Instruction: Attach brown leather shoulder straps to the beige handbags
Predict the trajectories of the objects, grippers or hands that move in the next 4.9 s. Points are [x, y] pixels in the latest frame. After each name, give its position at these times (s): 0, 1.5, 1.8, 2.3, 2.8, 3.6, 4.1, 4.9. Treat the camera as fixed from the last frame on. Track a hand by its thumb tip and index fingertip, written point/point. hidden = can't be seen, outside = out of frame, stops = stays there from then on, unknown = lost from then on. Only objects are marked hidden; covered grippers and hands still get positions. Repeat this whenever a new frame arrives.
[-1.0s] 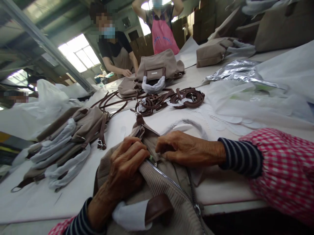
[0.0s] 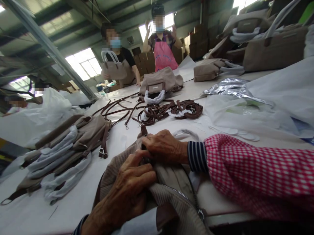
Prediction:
beige ribbed handbag: [155, 193] hidden [144, 170] [145, 170] [147, 170] [144, 180] [145, 176] [148, 189]
coiled brown leather strap: [186, 109] [186, 109] [186, 109] [186, 109] [186, 109] [186, 109] [180, 110] [234, 164]
right hand: [147, 149]/[148, 147] [168, 141]/[164, 140] [259, 102]/[261, 107] [267, 112]/[282, 121] [296, 142]/[311, 152] [272, 125]/[288, 132] [191, 117]/[192, 118] [225, 151]/[239, 153]

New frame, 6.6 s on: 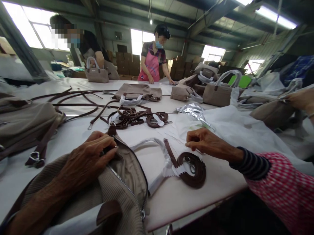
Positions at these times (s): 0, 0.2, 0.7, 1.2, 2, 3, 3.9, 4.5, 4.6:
beige ribbed handbag: [101, 196] [101, 190] [100, 188] [99, 191] [97, 213] [97, 215] [102, 207] [99, 210] [98, 210]
left hand: [117, 148]/[113, 151] [116, 148]/[113, 151] [115, 148]/[113, 150] [117, 147]/[114, 151] [110, 141]/[108, 149] [111, 143]/[111, 148] [109, 147]/[110, 150] [114, 143]/[113, 146] [114, 142]/[113, 145]
right hand: [187, 145]/[192, 149] [187, 147]/[191, 150] [183, 148]/[188, 150] [169, 141]/[163, 141] [137, 158]/[137, 161] [132, 155]/[131, 158] [133, 149]/[133, 153] [119, 132]/[127, 135] [117, 133]/[125, 135]

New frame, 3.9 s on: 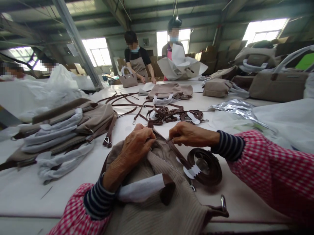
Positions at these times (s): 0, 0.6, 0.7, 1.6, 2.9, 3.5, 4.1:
beige ribbed handbag: [152, 186] [152, 187] [152, 187] [152, 190] [158, 179] [155, 184] [160, 205]
left hand: [153, 139]/[154, 142] [158, 135]/[156, 138] [158, 135]/[157, 137] [156, 134]/[156, 138] [158, 135]/[156, 138] [156, 134]/[155, 138] [163, 164]/[178, 166]
right hand: [173, 143]/[173, 146] [164, 126]/[169, 129] [163, 127]/[167, 129] [157, 132]/[162, 139] [158, 133]/[164, 138] [157, 133]/[164, 137] [208, 168]/[203, 164]

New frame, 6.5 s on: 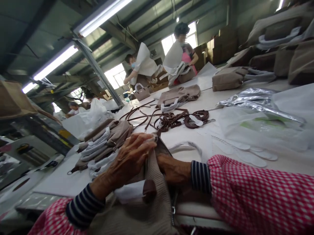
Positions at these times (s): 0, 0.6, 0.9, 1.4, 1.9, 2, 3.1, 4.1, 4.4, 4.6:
beige ribbed handbag: [142, 193] [154, 188] [155, 188] [145, 170] [173, 94] stops
beige ribbed handbag: [108, 138] [108, 138] [108, 138] [108, 138] [112, 139] [111, 140] [127, 147] [114, 87] [127, 170] [143, 186]
left hand: [147, 151]/[153, 146] [160, 149]/[163, 143] [149, 138]/[151, 140] [117, 152]/[122, 149] [119, 144]/[116, 137] [119, 143]/[117, 137] [131, 165]/[131, 156] [83, 126]/[82, 120] unknown
right hand: [148, 183]/[148, 181] [169, 142]/[170, 143] [165, 154]/[175, 159] [147, 146]/[145, 147] [160, 104]/[163, 107] [158, 107]/[160, 109] [138, 143]/[141, 148] [143, 119]/[143, 112] [162, 167]/[156, 167] [176, 179]/[174, 184]

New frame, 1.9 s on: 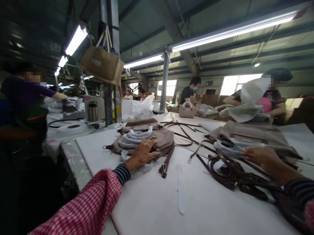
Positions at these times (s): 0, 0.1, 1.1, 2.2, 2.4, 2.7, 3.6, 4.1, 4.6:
beige ribbed handbag: [150, 140] [149, 141] [177, 171] [227, 100] [186, 224] outside outside outside outside
left hand: [158, 153]/[158, 143] [158, 151]/[158, 143] [203, 234]/[203, 211] [178, 126]/[171, 115] unknown
right hand: [236, 142]/[238, 149] [230, 145]/[231, 149] [205, 187]/[197, 192] unknown

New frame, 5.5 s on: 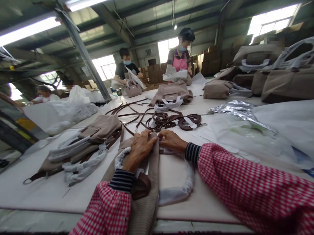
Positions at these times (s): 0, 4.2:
beige ribbed handbag: [140, 180] [149, 166]
left hand: [155, 138]/[152, 135] [153, 149]/[154, 152]
right hand: [161, 141]/[160, 140] [166, 158]/[164, 166]

